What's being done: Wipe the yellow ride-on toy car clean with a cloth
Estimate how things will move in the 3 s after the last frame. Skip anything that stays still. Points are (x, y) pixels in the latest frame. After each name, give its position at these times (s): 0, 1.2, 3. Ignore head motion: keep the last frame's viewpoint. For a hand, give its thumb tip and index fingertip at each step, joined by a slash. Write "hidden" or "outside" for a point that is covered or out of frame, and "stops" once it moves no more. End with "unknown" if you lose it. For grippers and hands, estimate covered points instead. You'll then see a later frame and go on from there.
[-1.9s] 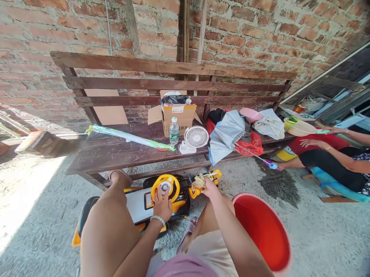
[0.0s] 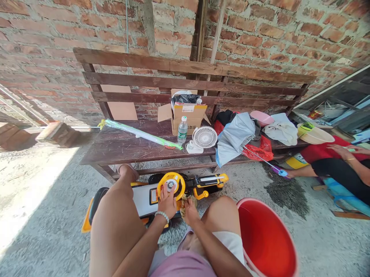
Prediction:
yellowish cleaning cloth: (183, 208) (186, 210) (195, 174)
right hand: (187, 212)/(183, 201) (188, 215)/(185, 210) (197, 173)/(195, 168)

